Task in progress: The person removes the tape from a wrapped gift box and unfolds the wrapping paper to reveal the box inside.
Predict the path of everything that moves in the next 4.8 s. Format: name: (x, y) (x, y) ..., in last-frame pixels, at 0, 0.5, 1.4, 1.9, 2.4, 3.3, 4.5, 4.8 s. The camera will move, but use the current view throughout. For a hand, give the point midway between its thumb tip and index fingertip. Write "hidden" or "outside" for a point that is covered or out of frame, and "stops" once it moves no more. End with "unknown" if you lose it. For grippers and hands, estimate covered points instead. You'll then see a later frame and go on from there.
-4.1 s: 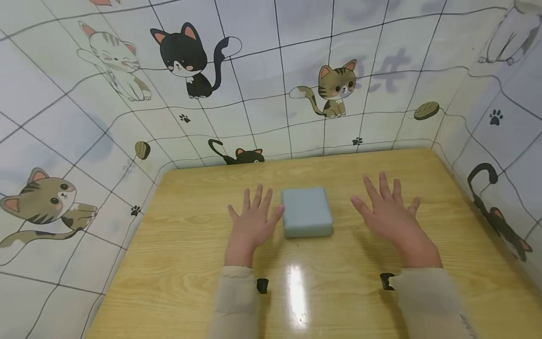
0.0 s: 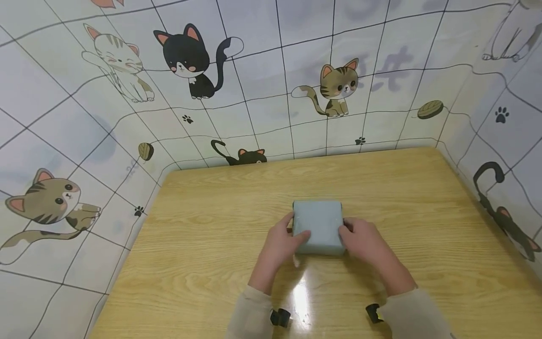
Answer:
light blue wrapped gift box: (318, 226) (316, 227) (319, 236) stops
right hand: (346, 221) (338, 224) (335, 232) (331, 226) (320, 219) stops

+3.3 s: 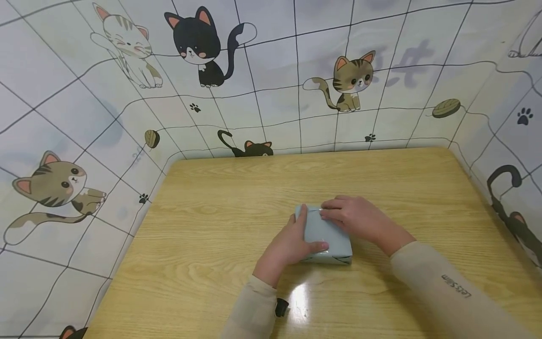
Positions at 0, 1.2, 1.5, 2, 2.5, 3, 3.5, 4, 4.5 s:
right hand: (328, 218) (327, 217) (331, 215) (329, 218) (327, 217) (327, 214) (326, 210) (328, 201) (330, 191)

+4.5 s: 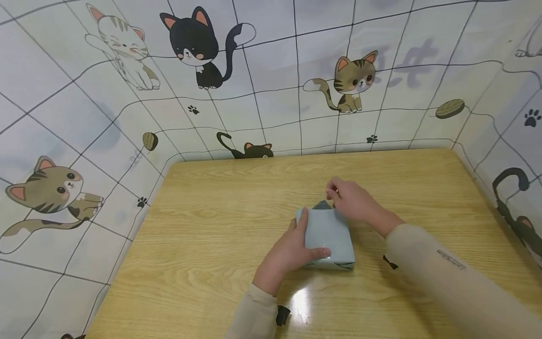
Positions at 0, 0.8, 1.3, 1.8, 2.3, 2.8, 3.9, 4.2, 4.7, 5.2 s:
light blue wrapped gift box: (326, 238) (326, 238) (325, 236) (324, 236) (321, 230) (321, 228) (323, 237) stops
left hand: (320, 228) (323, 227) (323, 225) (316, 218) (303, 221) (307, 236) (326, 255) (327, 255) (326, 255) (321, 247)
right hand: (331, 194) (332, 192) (329, 252) (325, 273) (332, 254) (337, 240) (322, 218) (321, 215) stops

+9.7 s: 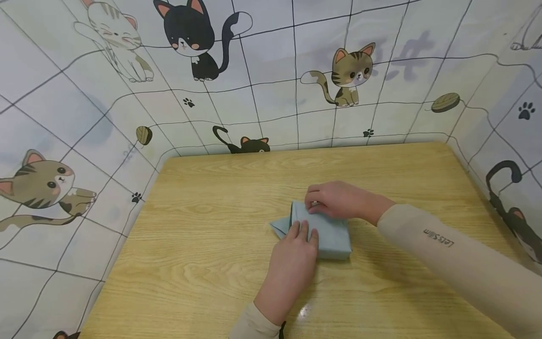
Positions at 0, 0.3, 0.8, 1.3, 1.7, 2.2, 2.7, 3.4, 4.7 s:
right hand: (313, 212) (313, 211) (314, 209) (314, 208) (312, 212) (313, 208) (311, 206) (312, 209) (311, 195)

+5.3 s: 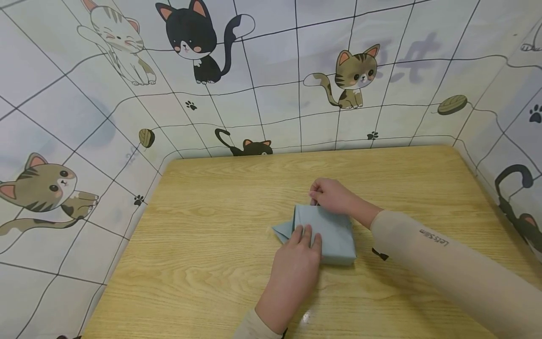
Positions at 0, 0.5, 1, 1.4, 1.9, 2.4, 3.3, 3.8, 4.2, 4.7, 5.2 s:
strip of clear tape: (313, 202) (311, 199) (311, 198) (311, 197) (317, 188) (316, 191) hidden hidden hidden hidden hidden
left hand: (322, 245) (322, 245) (322, 245) (322, 245) (322, 246) (323, 246) (323, 247) (322, 246) (322, 246) (323, 246) (310, 232)
right hand: (314, 195) (315, 193) (314, 192) (314, 190) (319, 180) (317, 182) (313, 198) (314, 198) (315, 193) (324, 189) (343, 217)

